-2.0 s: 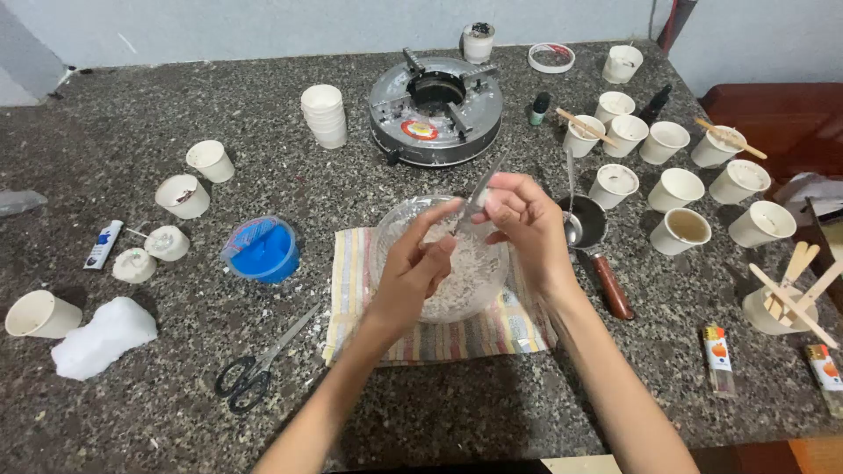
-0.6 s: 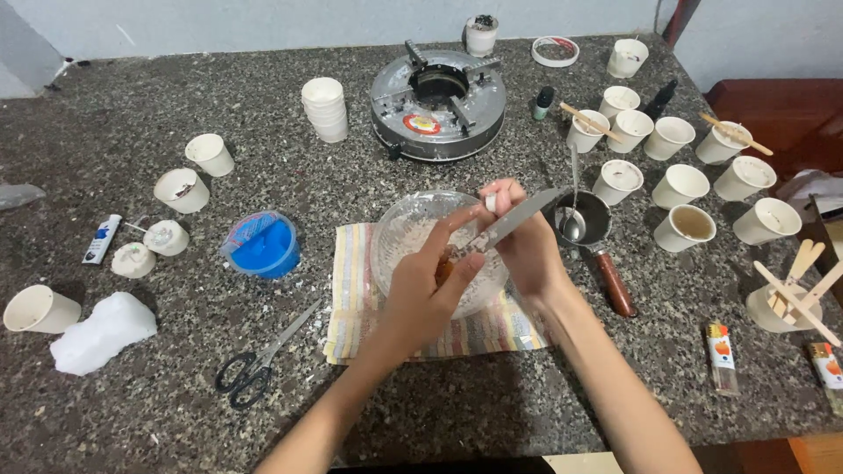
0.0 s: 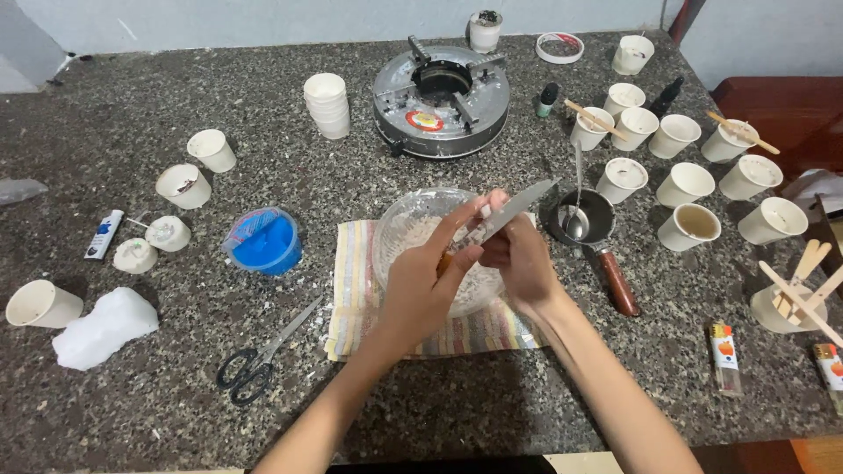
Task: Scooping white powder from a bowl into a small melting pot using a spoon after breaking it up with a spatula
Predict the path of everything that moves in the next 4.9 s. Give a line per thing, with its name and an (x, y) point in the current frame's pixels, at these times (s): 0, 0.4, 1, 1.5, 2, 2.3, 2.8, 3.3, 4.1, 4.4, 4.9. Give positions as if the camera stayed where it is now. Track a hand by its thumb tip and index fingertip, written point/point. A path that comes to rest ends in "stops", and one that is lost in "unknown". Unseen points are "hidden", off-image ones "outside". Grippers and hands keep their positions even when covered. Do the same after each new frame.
small white candle stub: (485, 212) (485, 214) (467, 221) (479, 220) (471, 222) (470, 222) (480, 221) (474, 221) (471, 226) (470, 225) (485, 220)
left hand: (477, 246)/(476, 200) (480, 250)/(477, 206) (469, 243)/(462, 229) (479, 248)/(476, 220) (473, 243)/(460, 233) (478, 246)/(466, 228) (479, 251)/(474, 218) (473, 247)/(469, 219) (470, 240)/(465, 228) (472, 241)/(465, 231) (480, 248)/(482, 212)
right hand: (488, 192)/(472, 217) (487, 194)/(478, 212) (464, 222)/(468, 231) (479, 206)/(475, 220) (463, 227)/(465, 240) (476, 220)/(451, 230) (481, 208)/(477, 224) (479, 219)/(474, 230) (475, 229)/(468, 237) (469, 228)/(470, 238) (487, 208)/(483, 222)

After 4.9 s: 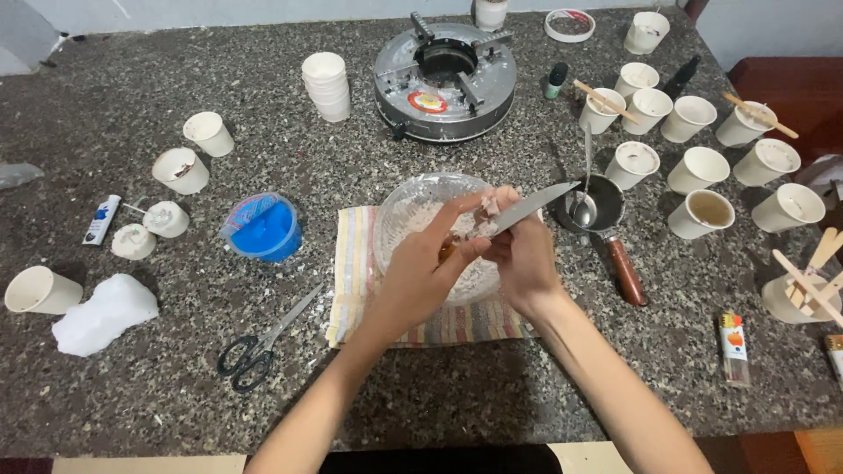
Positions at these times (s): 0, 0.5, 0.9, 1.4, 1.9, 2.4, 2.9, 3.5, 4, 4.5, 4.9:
small white candle stub: (490, 205) (478, 212) (475, 212) (492, 206) (477, 212) (481, 209) (495, 208) (496, 206) (495, 206) (487, 210) (483, 210)
left hand: (484, 235)/(486, 197) (478, 234)/(470, 217) (478, 229)/(474, 208) (490, 240)/(486, 196) (476, 230)/(473, 217) (481, 231)/(478, 203) (489, 239)/(492, 197) (489, 242)/(491, 192) (489, 241)/(492, 195) (483, 235)/(482, 208) (476, 231)/(469, 215)
right hand: (492, 193)/(488, 208) (477, 210)/(476, 221) (486, 197)/(467, 220) (497, 190)/(495, 213) (479, 213)/(469, 221) (484, 205)/(475, 214) (502, 189)/(496, 208) (505, 189)/(492, 205) (500, 191)/(495, 205) (478, 211)/(480, 215) (486, 234)/(477, 225)

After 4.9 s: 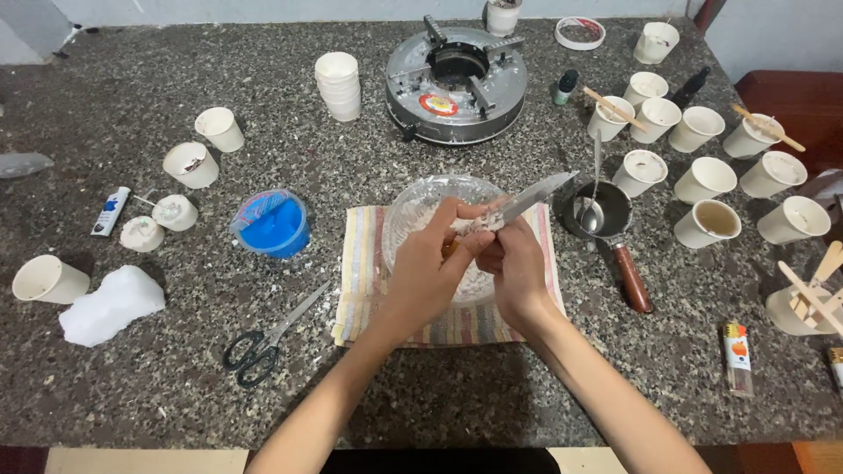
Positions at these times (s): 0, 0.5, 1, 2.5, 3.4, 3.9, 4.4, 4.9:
steel knife with wooden handle: (507, 212) (490, 199) (504, 212) (499, 203) (503, 204) (502, 203) (496, 201) (495, 200)
small white candle stub: (493, 213) (488, 213) (501, 204) (488, 190) (486, 195) (484, 195) (481, 196) (477, 197)
left hand: (487, 234)/(480, 218) (471, 218)/(484, 208) (489, 229)/(498, 197) (482, 227)/(479, 179) (484, 227)/(475, 185) stops
right hand: (495, 237)/(487, 228) (503, 204)/(492, 209) (504, 197)/(494, 208) (488, 203)/(493, 186) (493, 204)/(502, 205) (494, 210)/(495, 198) (494, 209)/(500, 209) (493, 208)/(498, 210)

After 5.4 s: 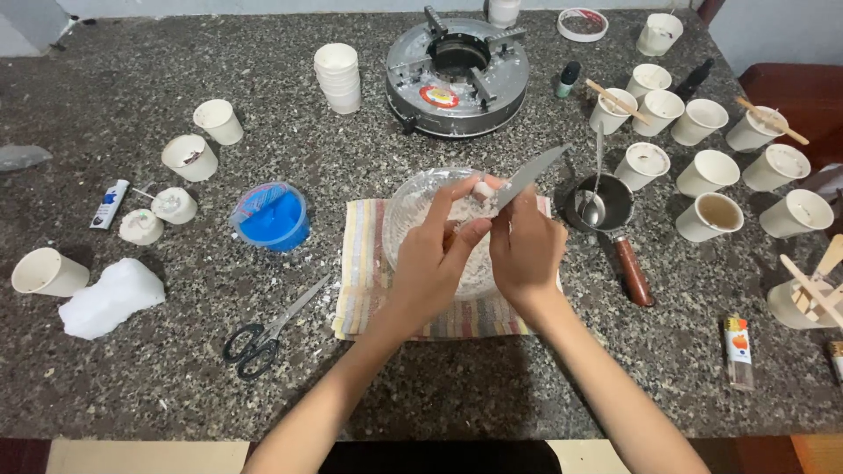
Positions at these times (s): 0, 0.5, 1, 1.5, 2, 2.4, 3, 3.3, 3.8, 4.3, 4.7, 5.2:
steel knife with wooden handle: (504, 195) (501, 192) (488, 184) (480, 179) (476, 179) (473, 174) (493, 194) (491, 192) (486, 187) (480, 181) (469, 172) (486, 187)
small white candle stub: (483, 191) (479, 196) (479, 196) (486, 189) (482, 189) (483, 184) (484, 180) (482, 178) (481, 182) (474, 191) (462, 192) (475, 188)
left hand: (485, 222)/(477, 181) (482, 218)/(476, 194) (472, 209)/(474, 195) (466, 203)/(475, 177) (469, 196)/(469, 157) (458, 199)/(467, 174) (478, 213)/(472, 167) (477, 213)/(473, 171) (470, 210)/(480, 182) (463, 205)/(473, 194) (453, 198)/(460, 198) (470, 209)/(477, 192)
right hand: (501, 207)/(499, 197) (495, 211)/(498, 209) (489, 206)/(494, 202) (474, 193)/(482, 193) (470, 199)/(466, 188) (489, 185)/(472, 173) (502, 193)/(510, 202) (497, 189)/(505, 197) (490, 191)/(493, 200) (485, 195)/(486, 202) (473, 202)/(465, 214) (494, 197)/(489, 212)

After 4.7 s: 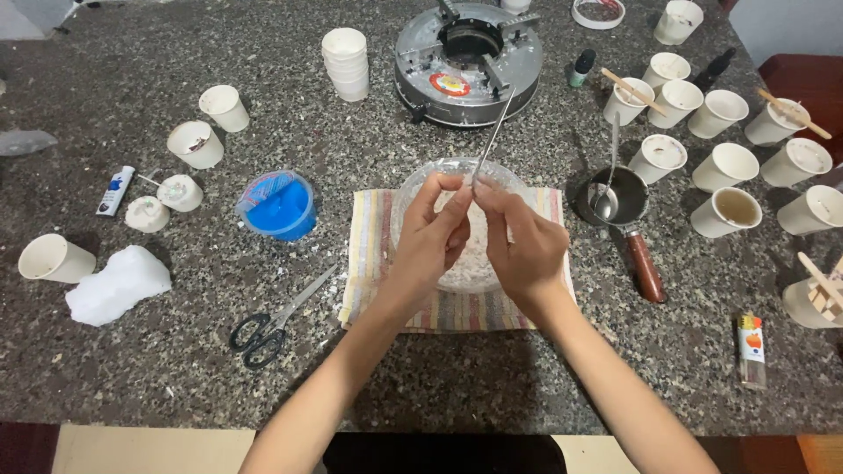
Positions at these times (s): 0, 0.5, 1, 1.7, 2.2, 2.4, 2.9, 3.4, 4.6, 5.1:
steel knife with wooden handle: (481, 162) (498, 177) (481, 167) (501, 180) (494, 176) (494, 177) (484, 169) (499, 176) (507, 184) (504, 181)
small white candle stub: (473, 182) (486, 178) (472, 192) (485, 177) (481, 185) (480, 182) (474, 184) (488, 172) (497, 173) (496, 172)
left hand: (464, 188)/(470, 188) (481, 199)/(488, 182) (466, 191)/(469, 193) (483, 200)/(487, 179) (478, 198)/(475, 190) (479, 199)/(478, 190) (469, 193)/(468, 192) (482, 200)/(486, 174) (491, 208)/(490, 170) (485, 204)/(492, 167)
right hand: (484, 193)/(476, 204) (505, 188)/(500, 203) (489, 198)/(480, 212) (512, 188)/(502, 201) (503, 193)/(494, 207) (503, 180)/(498, 196) (491, 193)/(488, 200) (505, 177)/(507, 181) stops

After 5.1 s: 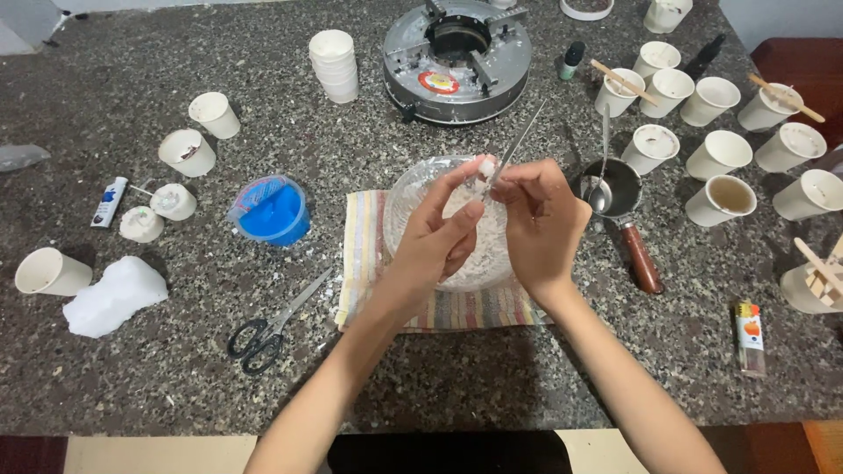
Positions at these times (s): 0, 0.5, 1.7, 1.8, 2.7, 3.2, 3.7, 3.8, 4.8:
steel knife with wooden handle: (494, 178) (488, 173) (479, 163) (488, 171) (483, 168) (490, 174) (477, 164) stops
small white candle stub: (486, 169) (480, 175) (487, 173) (479, 168) (476, 178) (481, 170) (475, 182) (477, 181) (486, 173)
left hand: (476, 201)/(481, 164) (474, 199)/(477, 168) (468, 195)/(469, 164) (476, 196)/(473, 168) (469, 193)/(477, 169) (472, 200)/(479, 172) (461, 190)/(473, 182) (462, 189)/(477, 181) (462, 191)/(473, 174)
right hand: (500, 172)/(503, 180) (494, 178)/(494, 181) (482, 175)/(484, 170) (489, 172)/(488, 168) (491, 178)/(490, 184) (499, 177)/(496, 187) (487, 179)/(482, 187) (486, 177)/(482, 185) (493, 171)/(496, 169)

